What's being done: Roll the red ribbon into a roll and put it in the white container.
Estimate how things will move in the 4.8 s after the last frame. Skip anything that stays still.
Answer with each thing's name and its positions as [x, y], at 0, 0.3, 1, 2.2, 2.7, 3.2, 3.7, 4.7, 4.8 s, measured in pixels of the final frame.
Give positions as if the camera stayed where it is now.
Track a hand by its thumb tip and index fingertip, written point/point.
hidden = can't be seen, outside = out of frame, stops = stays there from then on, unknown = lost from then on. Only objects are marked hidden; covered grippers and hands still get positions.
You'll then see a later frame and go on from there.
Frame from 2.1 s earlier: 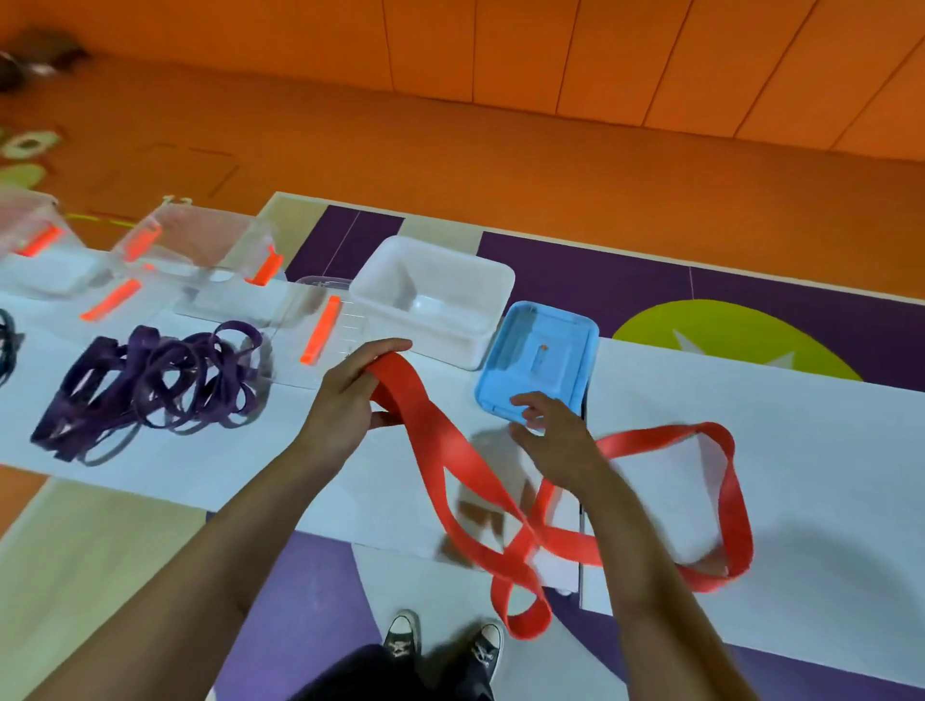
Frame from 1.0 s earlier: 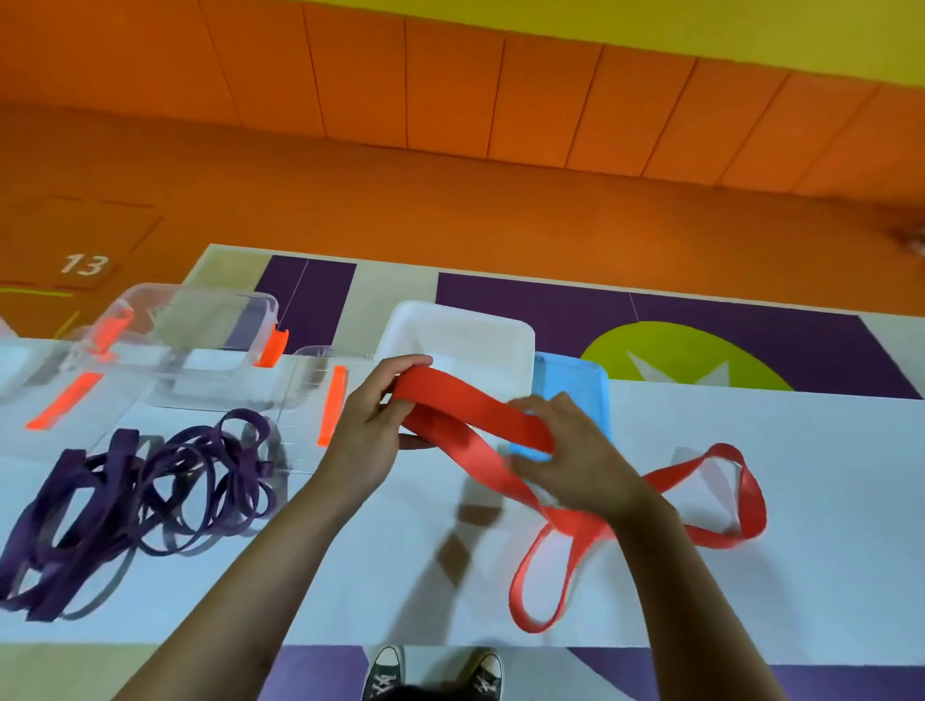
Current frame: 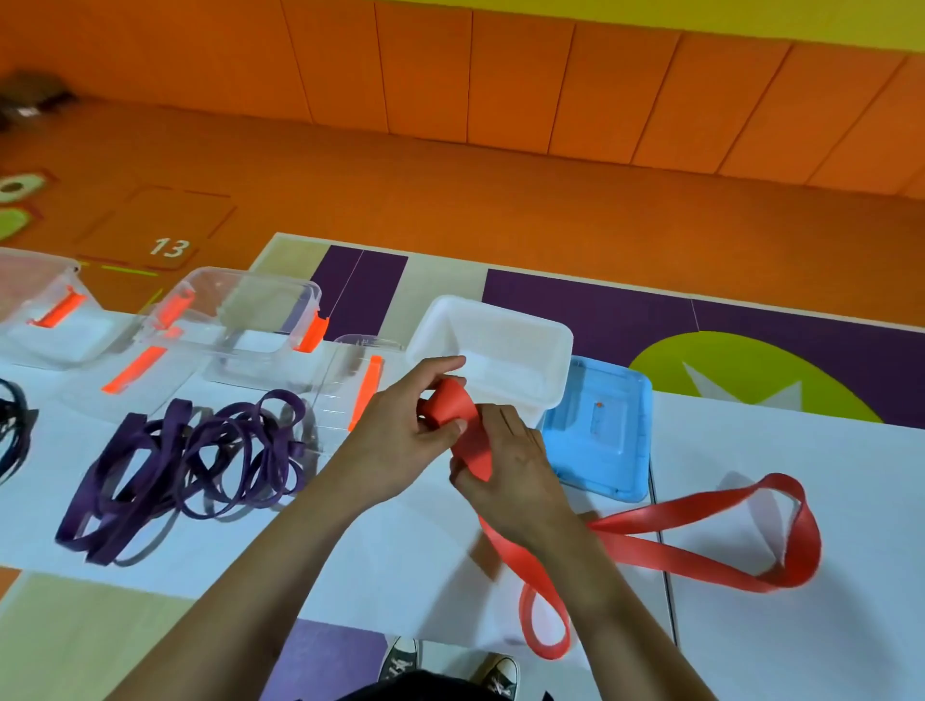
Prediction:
red ribbon: [499, 506] [484, 468] [475, 447] [490, 484] [454, 436] [482, 420] [474, 433] [500, 425] [511, 422]
left hand: [458, 423]/[465, 358] [461, 426]/[466, 363] [453, 419]/[467, 379] [464, 473]/[489, 423] [479, 442]/[472, 437] [488, 411]/[489, 398] [491, 457]/[496, 426] [503, 452]/[504, 409] [512, 450]/[506, 400]
right hand: [450, 462]/[464, 421] [464, 470]/[467, 415] [467, 466]/[477, 397] [469, 437]/[458, 460] [458, 458]/[451, 391] [452, 439]/[489, 371] [477, 455]/[462, 365] [505, 445]/[499, 349] [500, 449]/[508, 363]

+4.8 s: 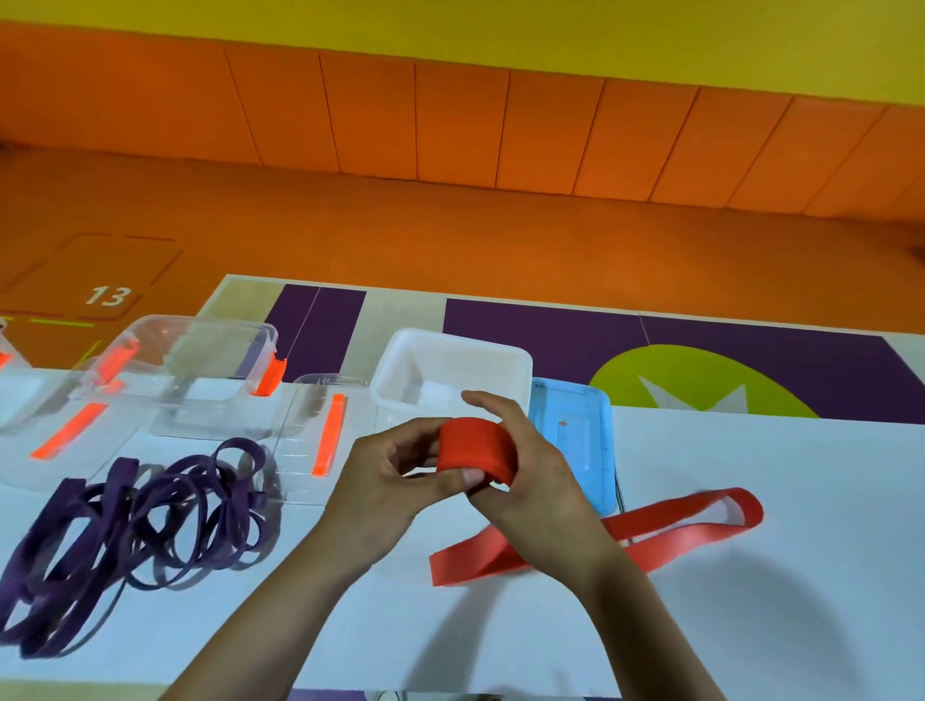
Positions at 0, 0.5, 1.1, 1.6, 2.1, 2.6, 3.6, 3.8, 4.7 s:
red ribbon: [476, 449] [484, 438] [487, 454] [472, 434] [487, 456] [471, 437] [494, 446] [489, 471] [499, 450]
left hand: [479, 477]/[469, 428] [474, 446]/[493, 442] [466, 474]/[467, 430] [462, 454]/[455, 416] [469, 476]/[470, 436] [469, 450]/[456, 420] [470, 446]/[469, 417] [467, 483]/[467, 437] [482, 462]/[472, 434]
right hand: [467, 477]/[469, 392] [477, 448]/[479, 419] [470, 483]/[471, 426] [474, 446]/[470, 420] [467, 483]/[473, 439] [475, 445]/[465, 424] [492, 456]/[494, 432] [478, 491]/[484, 455] [502, 455]/[503, 443]

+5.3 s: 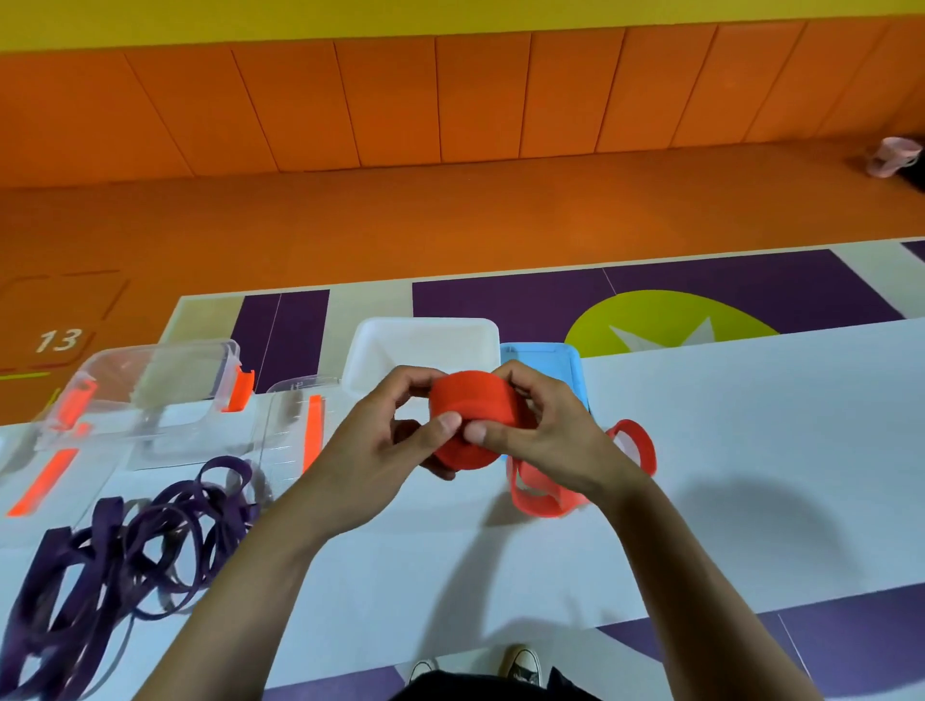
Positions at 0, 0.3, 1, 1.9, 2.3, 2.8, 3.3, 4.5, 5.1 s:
red ribbon: [474, 416] [471, 409] [467, 431] [452, 398] [447, 358] [408, 405] [425, 357] [420, 380] [445, 373]
left hand: [451, 416]/[451, 387] [440, 412]/[445, 392] [446, 420]/[447, 396] [449, 406]/[452, 367] [417, 361]/[418, 336] [407, 378]/[398, 363] [384, 346]/[397, 346] [415, 373]/[399, 313] [430, 371]/[416, 345]
right hand: [463, 427]/[478, 401] [467, 408]/[477, 392] [452, 443]/[472, 407] [452, 424]/[465, 387] [464, 379]/[465, 364] [420, 408]/[426, 391] [445, 345]/[436, 351] [428, 389]/[437, 374] [458, 391]/[460, 353]

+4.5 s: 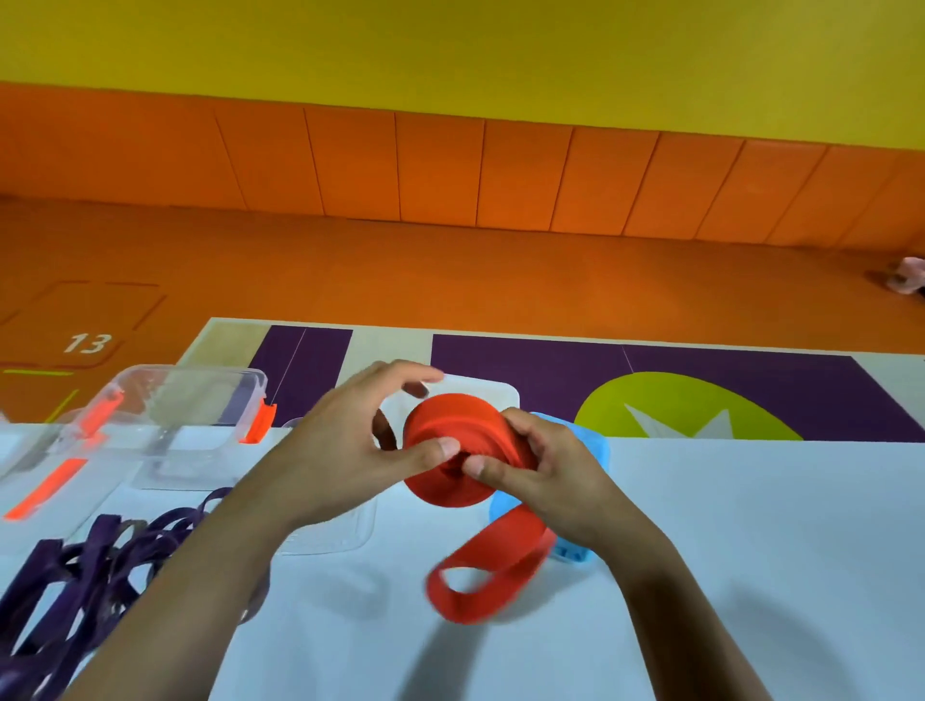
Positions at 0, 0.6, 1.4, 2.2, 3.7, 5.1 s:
red ribbon: [458, 451] [483, 447] [428, 423] [345, 385] [381, 431] [395, 475]
left hand: [457, 446]/[447, 382] [472, 445]/[459, 415] [392, 412]/[391, 406] [307, 378]/[328, 380] [354, 421]/[365, 405] [410, 474]/[393, 437]
right hand: [464, 461]/[472, 445] [494, 468]/[498, 427] [456, 462]/[479, 447] [540, 513]/[526, 501] [482, 540]/[471, 539] [393, 446]/[387, 425]

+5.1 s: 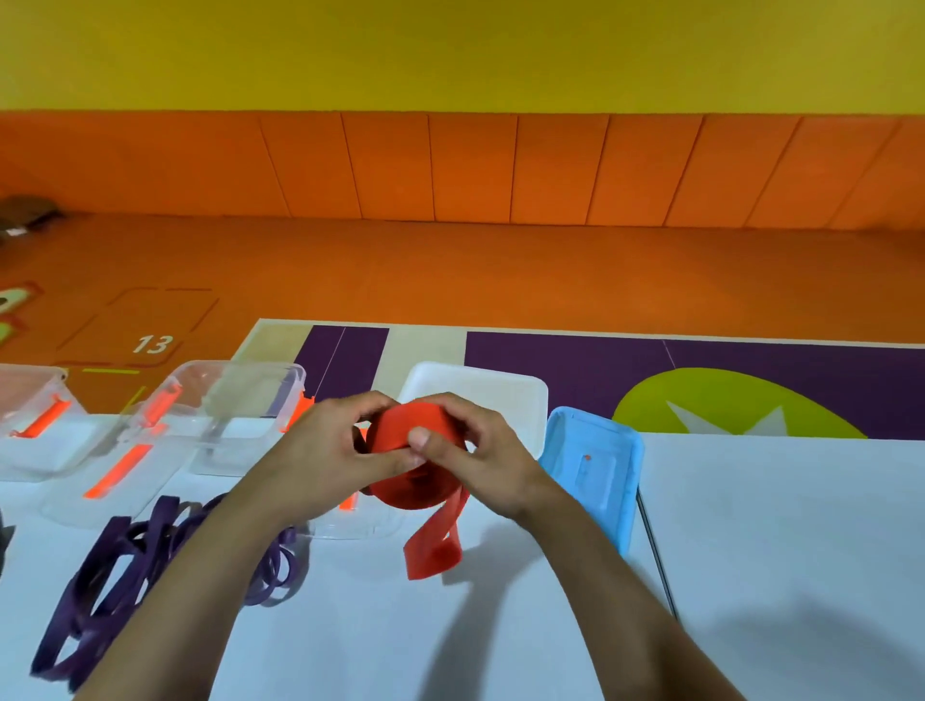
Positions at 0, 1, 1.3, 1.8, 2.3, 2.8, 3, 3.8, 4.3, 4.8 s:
red ribbon: [415, 457] [460, 399] [438, 433] [442, 415] [435, 483] [432, 479] [425, 461] [457, 454] [465, 399] [467, 421]
left hand: [428, 455]/[413, 421] [439, 421]/[429, 406] [438, 404]/[430, 399] [421, 400]/[426, 402] [429, 446]/[426, 441] [414, 448]/[405, 463] [403, 449]/[399, 462] [427, 451]/[431, 453] [446, 401]/[439, 395] [451, 427]/[442, 423]
right hand: [413, 429]/[408, 410] [492, 373]/[473, 398] [462, 397]/[446, 395] [470, 398]/[461, 401] [445, 469]/[444, 443] [443, 445]/[464, 445] [438, 436]/[451, 426] [458, 460]/[474, 440] [477, 416]/[485, 392] [470, 427]/[485, 414]

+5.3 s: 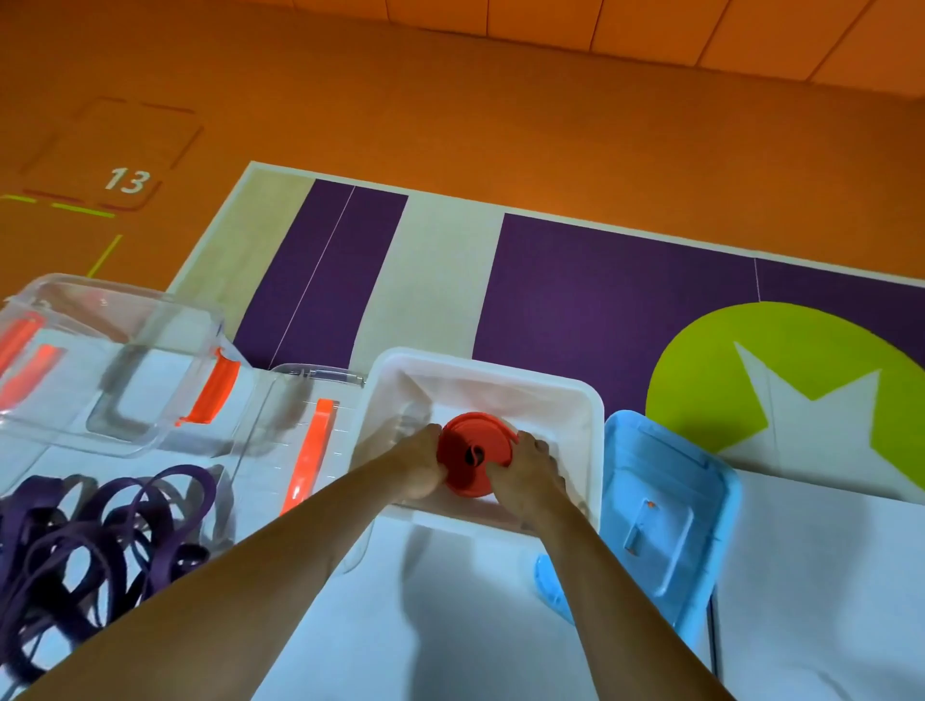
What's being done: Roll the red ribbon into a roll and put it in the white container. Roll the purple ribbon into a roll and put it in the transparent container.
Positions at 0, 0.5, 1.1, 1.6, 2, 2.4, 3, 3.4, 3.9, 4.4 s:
purple ribbon: [133, 542] [133, 542] [133, 542] [133, 542] [118, 571] [31, 654] outside outside outside outside
left hand: [440, 467]/[445, 446] [398, 504]/[413, 475] outside/[149, 676] outside outside outside outside outside outside outside
right hand: [486, 456]/[516, 436] [466, 509]/[475, 463] [242, 662]/[250, 609] [68, 699]/[105, 642] [97, 624]/[163, 539] outside/[37, 673] outside outside outside outside/[13, 697]

